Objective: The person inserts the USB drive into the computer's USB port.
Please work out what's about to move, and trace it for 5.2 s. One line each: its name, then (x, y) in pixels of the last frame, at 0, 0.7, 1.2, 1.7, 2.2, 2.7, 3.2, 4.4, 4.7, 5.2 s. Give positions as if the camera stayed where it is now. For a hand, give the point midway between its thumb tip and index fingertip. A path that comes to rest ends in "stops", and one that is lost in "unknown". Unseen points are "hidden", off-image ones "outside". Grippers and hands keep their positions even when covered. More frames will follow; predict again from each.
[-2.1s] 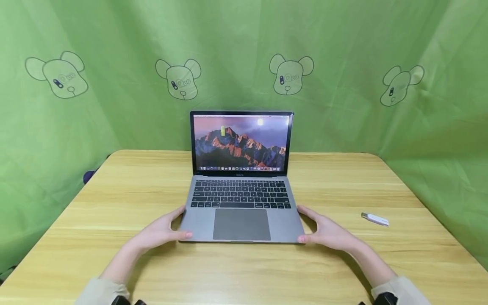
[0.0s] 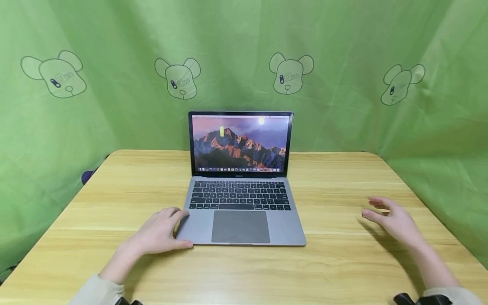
white USB drive: hidden (375, 217) (373, 216) (360, 206) (346, 196) (336, 192) (322, 187) (306, 194) stops
right hand: (375, 202) (384, 213) (380, 216) (368, 206) (354, 197) (345, 191) (331, 188) (315, 192) stops

